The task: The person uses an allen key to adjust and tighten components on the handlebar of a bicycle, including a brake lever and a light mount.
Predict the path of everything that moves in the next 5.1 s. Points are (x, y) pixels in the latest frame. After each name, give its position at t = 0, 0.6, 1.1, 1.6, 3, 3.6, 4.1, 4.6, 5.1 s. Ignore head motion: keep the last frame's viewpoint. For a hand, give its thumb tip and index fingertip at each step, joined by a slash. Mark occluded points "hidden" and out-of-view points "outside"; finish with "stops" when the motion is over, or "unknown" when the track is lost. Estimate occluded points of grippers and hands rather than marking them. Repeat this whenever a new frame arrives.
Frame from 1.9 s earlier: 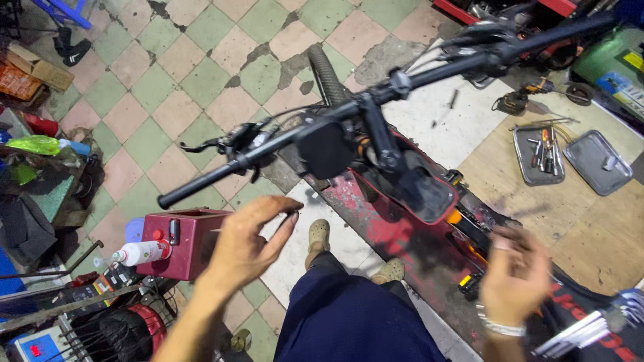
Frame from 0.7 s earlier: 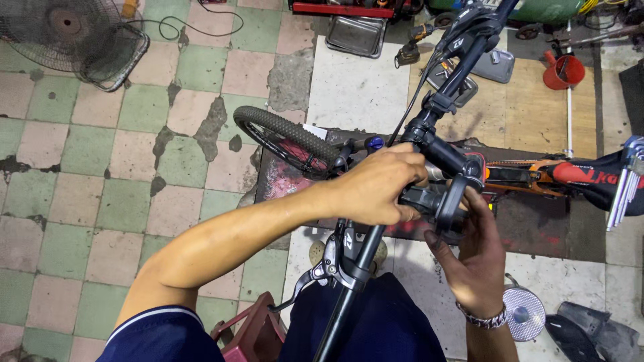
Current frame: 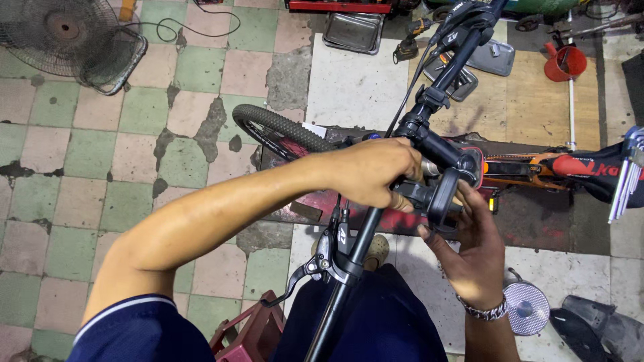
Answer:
left hand: (405, 214)/(416, 186) (410, 211)/(426, 166) (411, 209)/(423, 185) (412, 214)/(430, 172) (388, 211)/(413, 185) (380, 212)/(405, 163) (384, 214)/(406, 167) (407, 209)/(435, 159) (405, 214)/(434, 149)
right hand: (422, 231)/(457, 182) (429, 232)/(464, 181) (431, 232)/(466, 180) (428, 229)/(462, 176) (395, 210)/(424, 187) (394, 224)/(424, 172) (388, 225)/(423, 170) (430, 240)/(459, 177) (435, 228)/(461, 187)

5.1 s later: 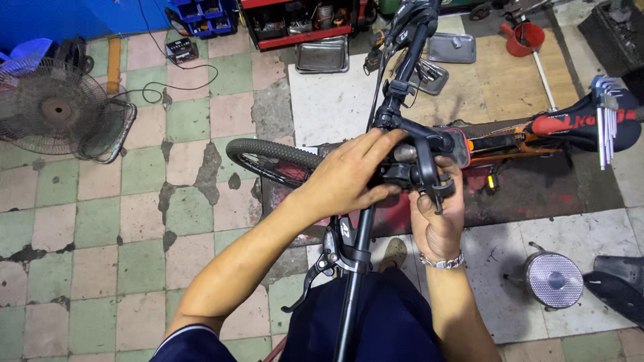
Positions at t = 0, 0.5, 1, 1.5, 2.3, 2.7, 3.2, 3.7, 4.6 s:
black phone mount: (423, 171) (431, 168) (431, 168) (438, 166) (424, 175) stops
black and orange bicycle: (443, 144) (446, 141) (448, 139) (451, 137) (418, 142) stops
allen key set in blue holder: (606, 113) (606, 113) (606, 113) (606, 113) (606, 113) (601, 108) (571, 119) (560, 124) (521, 160)
left hand: (391, 195)/(401, 128) (395, 199)/(405, 138) (401, 196)/(404, 137) (391, 178)/(396, 128) (448, 296)/(446, 262) (584, 214)/(578, 198) (582, 129)/(570, 117) (548, 140)/(539, 128) (502, 161)/(497, 156)
right hand: (423, 201)/(439, 159) (423, 199)/(442, 162) (430, 193)/(442, 134) (440, 194)/(450, 133) (493, 215)/(493, 194) (571, 117)/(612, 113) (559, 141)/(565, 133) (547, 152)/(544, 140) (536, 176)/(529, 164)

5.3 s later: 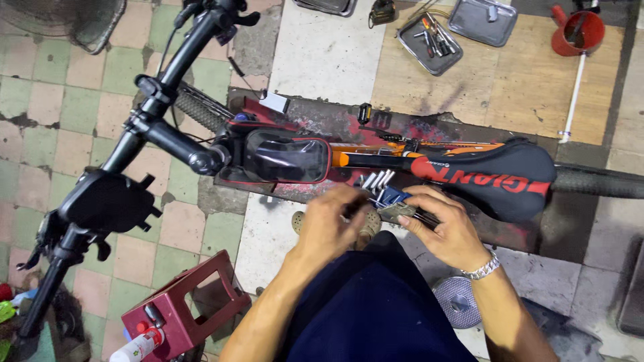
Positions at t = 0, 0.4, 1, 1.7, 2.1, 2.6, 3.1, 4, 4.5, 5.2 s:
black phone mount: (109, 203) (109, 203) (109, 203) (109, 203) (109, 203) (109, 203) (109, 203) (109, 203) (109, 203) (130, 161)
allen key set in blue holder: (390, 197) (487, 164) (440, 148) stops
single silver allen key: (357, 204) (331, 173) (278, 200) (101, 148) (112, 152) (100, 157) (94, 178) (201, 174) (203, 163) (251, 153)
left hand: (369, 208)/(368, 192) (313, 180)/(310, 173) (274, 227)/(267, 207) (92, 224)/(70, 217) (97, 211)/(79, 202) (102, 207)/(83, 198) (104, 201)/(80, 184) (119, 201)/(93, 180) (91, 203)/(60, 182) (123, 195)/(106, 166)
right hand: (404, 222)/(408, 206) (487, 182)/(505, 161) (309, 214)/(294, 198) (116, 131)/(103, 126) (135, 138)/(118, 135) (129, 148)/(103, 143) (118, 212)/(96, 193) (221, 208)/(229, 217) (253, 185)/(224, 154) (287, 168)/(294, 170)

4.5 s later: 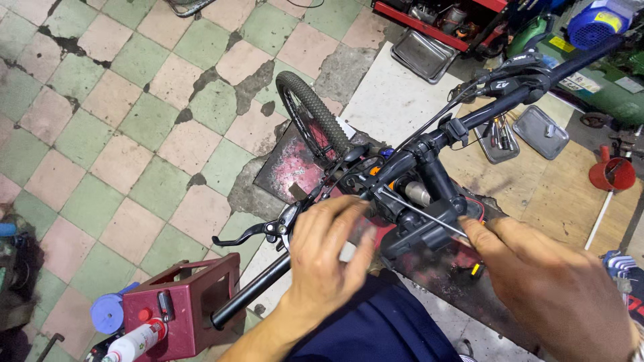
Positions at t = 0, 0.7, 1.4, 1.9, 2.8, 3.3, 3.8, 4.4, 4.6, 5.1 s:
black phone mount: (423, 229) (428, 209) (424, 206) (424, 207) (426, 208) (424, 209) stops
single silver allen key: (428, 216) (436, 212) (417, 203) (412, 203) (414, 203) stops
left hand: (374, 232)/(366, 207) (449, 248)/(457, 221) (442, 247)/(450, 216) (449, 238)/(447, 224) (449, 252)/(449, 226) (450, 243)/(455, 211) stops
right hand: (497, 261)/(474, 223) (495, 247)/(489, 247) (500, 242)/(480, 225) (471, 255)/(479, 238) (479, 252)/(473, 242) (483, 248)/(482, 238) (493, 252)/(484, 249) (498, 254)/(489, 249) (497, 257)/(486, 250) (494, 248)/(501, 240)

